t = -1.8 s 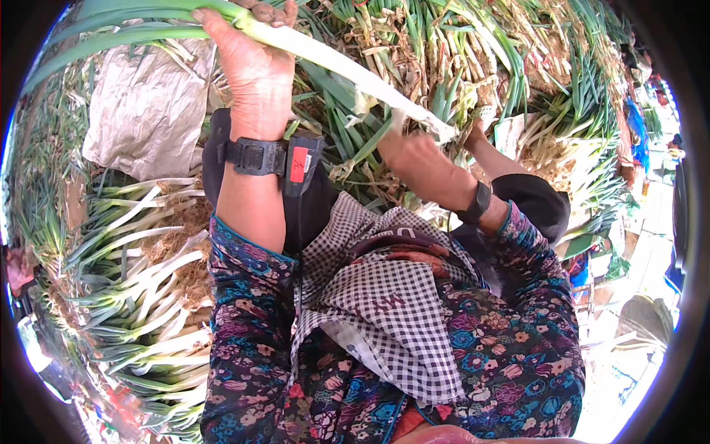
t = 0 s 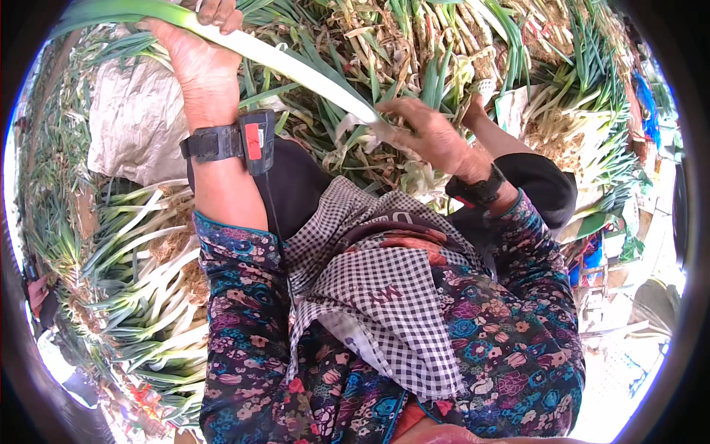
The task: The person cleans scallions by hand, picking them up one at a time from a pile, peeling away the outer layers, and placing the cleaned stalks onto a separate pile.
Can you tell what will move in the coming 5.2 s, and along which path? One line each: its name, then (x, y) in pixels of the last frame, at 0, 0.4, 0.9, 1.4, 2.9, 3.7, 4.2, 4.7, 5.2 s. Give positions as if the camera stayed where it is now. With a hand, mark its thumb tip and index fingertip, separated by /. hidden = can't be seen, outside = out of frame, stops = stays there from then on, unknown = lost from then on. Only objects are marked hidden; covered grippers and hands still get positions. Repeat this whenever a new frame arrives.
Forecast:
long thick scallion: (257, 51) (276, 34) (245, 31) (247, 41) (220, 48) (236, 45) (235, 56) (237, 32) (254, 34)
left hand: (135, 26)/outside outside (152, 14)/outside (154, 27)/outside (128, 70)/(160, 29) (146, 52)/(177, 25) (119, 51)/(173, 1) (189, 4)/(224, 2) outside/(259, 1)
right hand: (387, 131)/(388, 114) (362, 116)/(356, 101) (329, 105)/(326, 76) (409, 116)/(408, 104) (367, 70)/(367, 53) (367, 82)/(373, 75) (435, 107)/(425, 106) (384, 132)/(382, 129) (377, 150)/(371, 156)

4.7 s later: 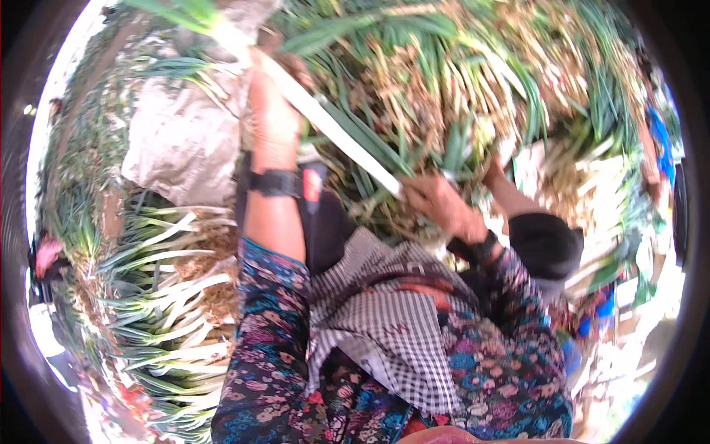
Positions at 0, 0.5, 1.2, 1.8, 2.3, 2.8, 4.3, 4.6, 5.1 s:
long thick scallion: (291, 89) (313, 87) (330, 85) (180, 133) (160, 151) stops
scallion with broad green leaves: hidden hidden hidden hidden hidden hidden (365, 71) (375, 41) (366, 102)
left hand: (250, 52)/(279, 56) (301, 52)/(309, 61) (271, 59)/(298, 51) (153, 134)/(149, 123) (224, 96)/(226, 97) (348, 69)/(359, 70) (345, 99)/(355, 97) (341, 105)/(350, 102) (344, 92)/(349, 90)
right hand: (408, 191)/(406, 188) (400, 206)/(395, 211) (415, 214)/(409, 219) (424, 223)/(427, 215) (427, 170)/(433, 157) (424, 254)/(420, 251) (393, 116)/(382, 125) (409, 114)/(399, 116) (407, 163)/(397, 164)

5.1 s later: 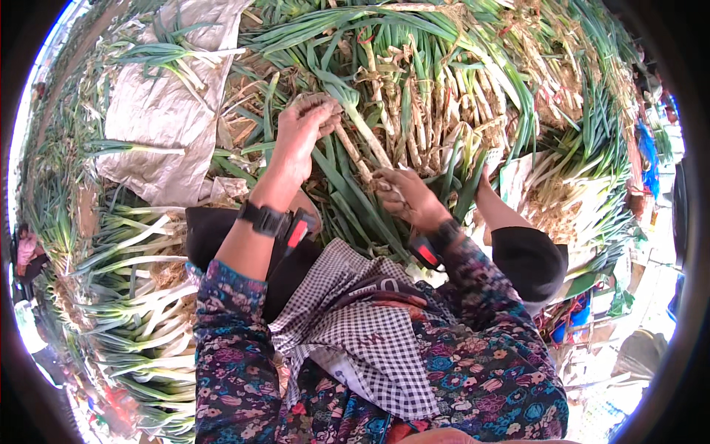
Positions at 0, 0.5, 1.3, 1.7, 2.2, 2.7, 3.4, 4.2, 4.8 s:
scallion with broad green leaves: (353, 111) (370, 121) (375, 137) (388, 147) (374, 124) (375, 147) (369, 136) (280, 78) (334, 100)
left hand: (330, 104)/(335, 100) (339, 72)/(345, 71) (369, 96)/(370, 89) (382, 118)/(384, 107) (346, 73)/(351, 67) (365, 87)/(368, 76) (351, 78)/(349, 69) (226, 37)/(217, 35) (285, 51)/(291, 46)
right hand: (391, 181)/(380, 180) (428, 252)/(424, 244) (379, 124)/(372, 109) (388, 130)/(381, 117) (419, 209)/(417, 201) (380, 157)/(391, 152) (375, 160)/(380, 153) (396, 232)/(396, 227) (359, 117)/(356, 115)

